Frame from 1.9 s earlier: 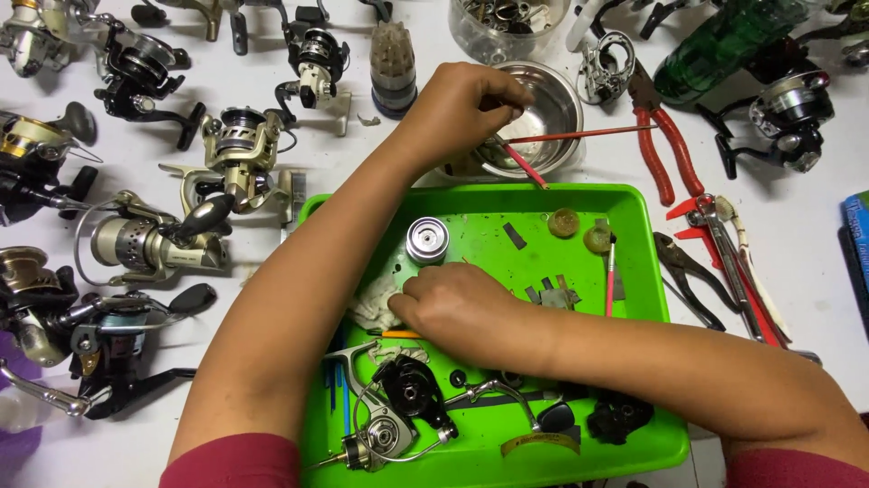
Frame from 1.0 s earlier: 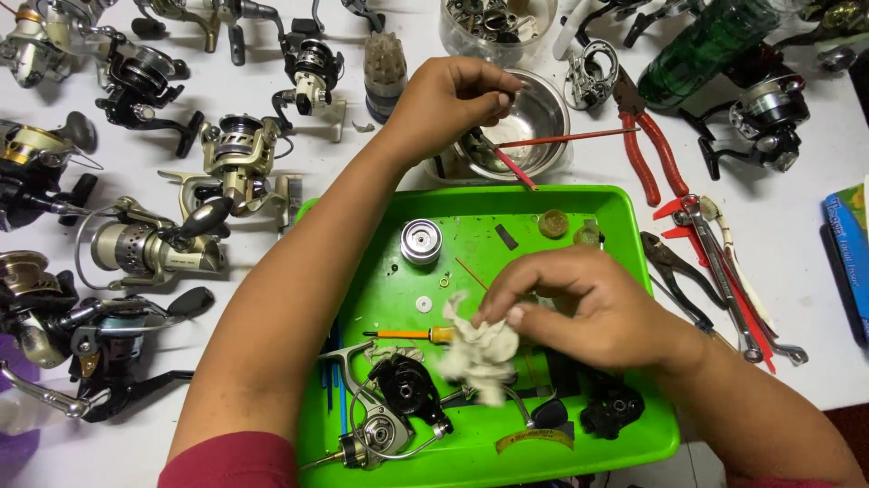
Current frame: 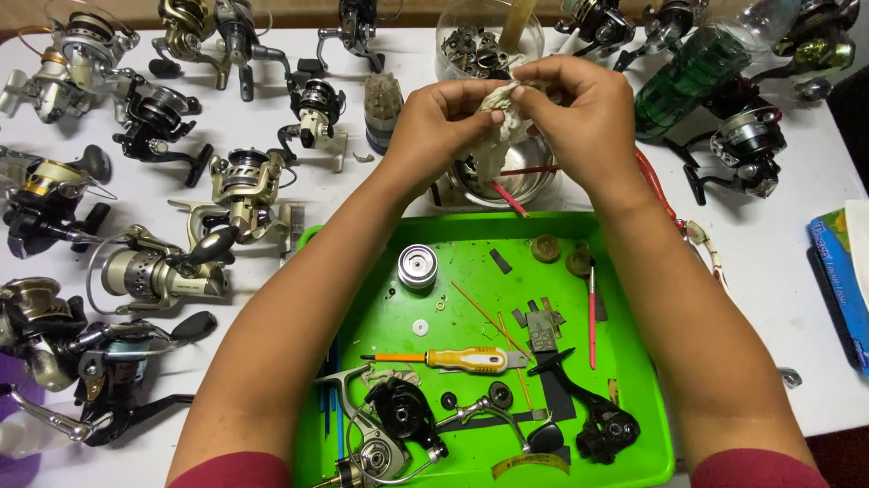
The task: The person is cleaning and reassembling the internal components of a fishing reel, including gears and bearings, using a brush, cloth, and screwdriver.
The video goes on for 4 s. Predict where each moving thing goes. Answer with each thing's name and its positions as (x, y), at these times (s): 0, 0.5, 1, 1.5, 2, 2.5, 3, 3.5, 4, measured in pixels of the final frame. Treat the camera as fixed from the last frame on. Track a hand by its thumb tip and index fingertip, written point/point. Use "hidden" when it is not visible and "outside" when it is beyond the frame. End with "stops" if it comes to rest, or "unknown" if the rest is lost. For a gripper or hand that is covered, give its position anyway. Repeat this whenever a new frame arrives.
crumpled off-white cloth: (498, 127) (500, 128) (499, 128) (503, 121) (508, 98) (504, 93) (519, 102) stops
left hand: (503, 117)/(508, 87) (504, 101)/(503, 81) (511, 108)/(506, 104) (519, 126)/(508, 91) (516, 113)/(518, 85) (502, 109)/(494, 70) (513, 120)/(508, 105) (500, 100)/(510, 92) (491, 90)/(507, 92)
right hand: (514, 90)/(513, 74) (502, 112)/(510, 82) (523, 105)/(518, 87) (534, 98)/(531, 99) (523, 101)/(531, 81) (510, 112)/(505, 99) (514, 110)/(509, 95) (523, 106)/(506, 103) (528, 102)/(508, 113)

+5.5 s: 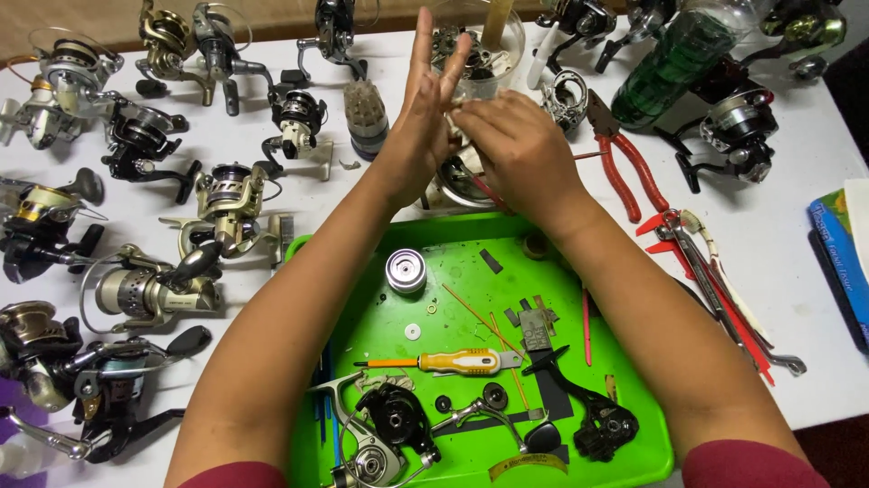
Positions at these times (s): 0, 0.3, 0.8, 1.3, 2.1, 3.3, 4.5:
crumpled off-white cloth: (458, 125) (464, 125) (469, 121) (474, 126) (454, 116) (540, 46) (483, 46)
left hand: (430, 77)/(423, 17) (453, 82)/(426, 3) (425, 94)/(403, 2) (444, 93)/(431, 3) (511, 188)/(517, 143) (529, 190)/(556, 113) (447, 103)/(440, 3)
right hand: (476, 130)/(453, 115) (490, 123)/(466, 107) (490, 135)/(469, 117) (478, 130)/(463, 119) (477, 123)/(453, 121) (577, 43)/(546, 23) (465, 94)/(454, 84)

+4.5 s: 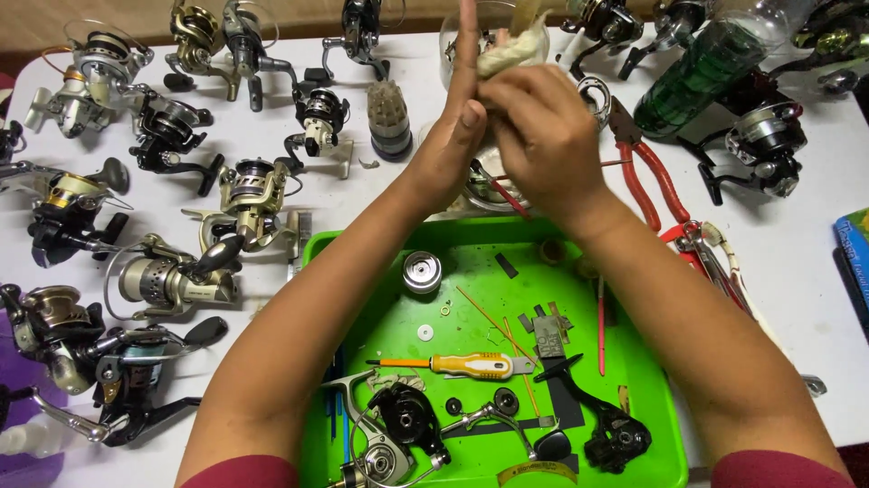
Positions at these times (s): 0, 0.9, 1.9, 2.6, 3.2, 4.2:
crumpled off-white cloth: (511, 52) (524, 100) (504, 99) (514, 98) (514, 106) (514, 110)
left hand: (473, 107)/(470, 7) (515, 104)/(516, 84) (486, 92)/(498, 78) (501, 120)/(500, 93) (490, 126)/(501, 84) (500, 107)/(495, 91)
right hand: (490, 99)/(480, 88) (535, 100)/(527, 88) (526, 102)/(521, 82) (538, 97)/(539, 85) (512, 117)/(523, 76) (529, 118)/(526, 113)

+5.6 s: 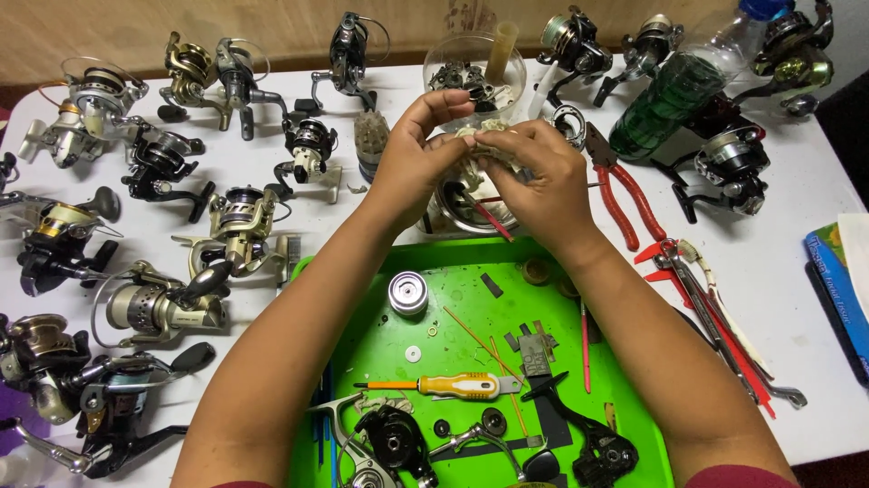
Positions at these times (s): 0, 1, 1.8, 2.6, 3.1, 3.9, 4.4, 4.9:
crumpled off-white cloth: (483, 144) (494, 125) (352, 235) (321, 251) (325, 234) (380, 206) (410, 192) (410, 192)
small brownish washer: hidden hidden (414, 276) (403, 287) stops
left hand: (472, 143)/(466, 96) (484, 146)/(491, 112) (330, 223)/(343, 232) (293, 250)/(302, 243) (305, 232)/(306, 221) (416, 163)/(427, 159) (375, 221)/(388, 210) (342, 241)/(357, 228)
right hand: (483, 153)/(480, 138) (505, 144)/(514, 135) (412, 274)/(408, 275) (404, 285)/(391, 280) (411, 264)/(396, 266) (476, 186)/(464, 164) (412, 325)/(418, 315) (413, 363)/(417, 350)

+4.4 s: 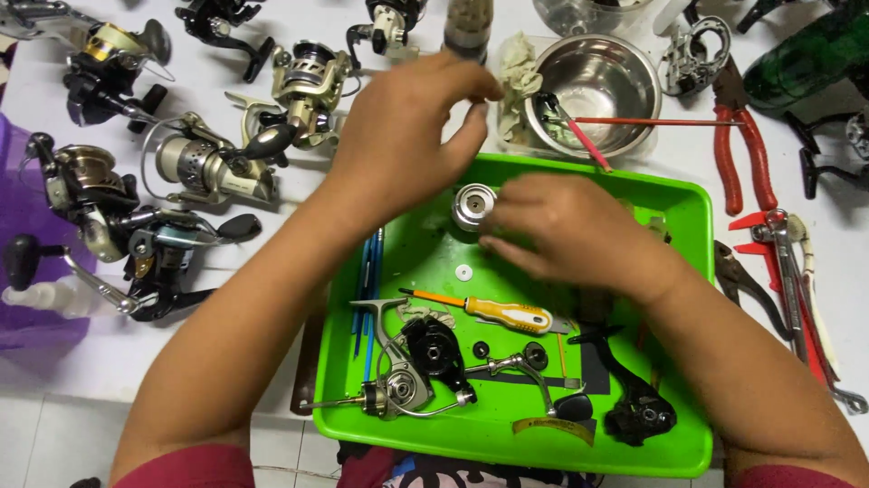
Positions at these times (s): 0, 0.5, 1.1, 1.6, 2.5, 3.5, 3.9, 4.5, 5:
flat silver-white washer: (463, 272) (463, 274) (469, 235) (475, 197) (470, 209) stops
left hand: (476, 109)/(495, 98) (431, 126)/(454, 112) (461, 176)/(467, 156) (474, 229)/(468, 183) (473, 230)/(468, 191) (471, 237)/(463, 196) (470, 234)/(460, 196) (478, 212)/(475, 178) (460, 179)/(463, 175)
right hand: (484, 240)/(493, 231) (470, 281)/(474, 269) (477, 291)/(469, 285) (493, 196)/(476, 187) (495, 201)/(478, 211) (488, 199)/(479, 215) (489, 205)/(484, 222) (539, 275)/(549, 270) (542, 296)/(545, 282)

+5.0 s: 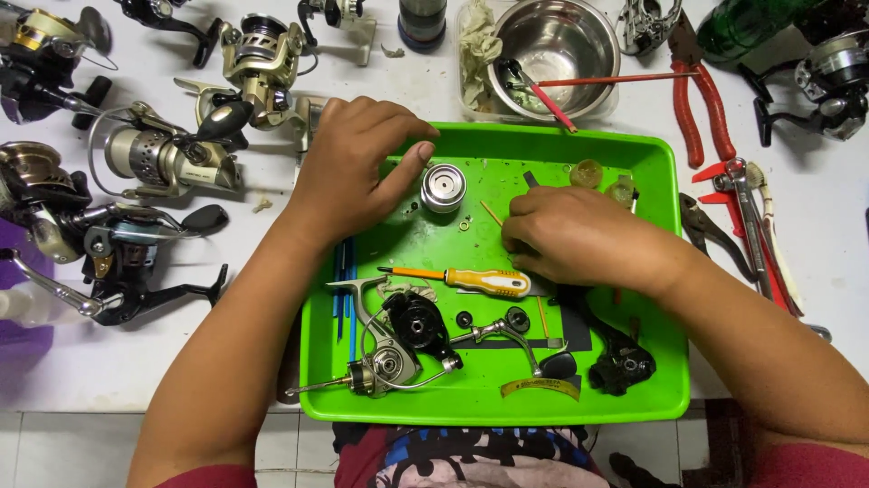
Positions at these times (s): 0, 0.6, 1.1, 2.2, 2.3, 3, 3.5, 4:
crumpled off-white cloth: (477, 52) (477, 52) (477, 52) (462, 69) (462, 73) (470, 89) stops
thin wire retaining clip: hidden (532, 212) (507, 56) hidden hidden hidden hidden hidden
left hand: (426, 147)/(429, 143) (437, 127)/(447, 123) (502, 49)/(501, 59) (445, 44)/(445, 54) (446, 42)/(438, 60) (450, 49)/(459, 42) (453, 45)/(463, 39) (456, 53)/(474, 45)
right hand: (519, 262)/(521, 248) (538, 208)/(535, 200) (514, 61)/(517, 23) (476, 43)/(472, 42) (477, 43)/(473, 37) (480, 49)/(466, 51) (477, 63)/(471, 63) (478, 55)/(469, 63)

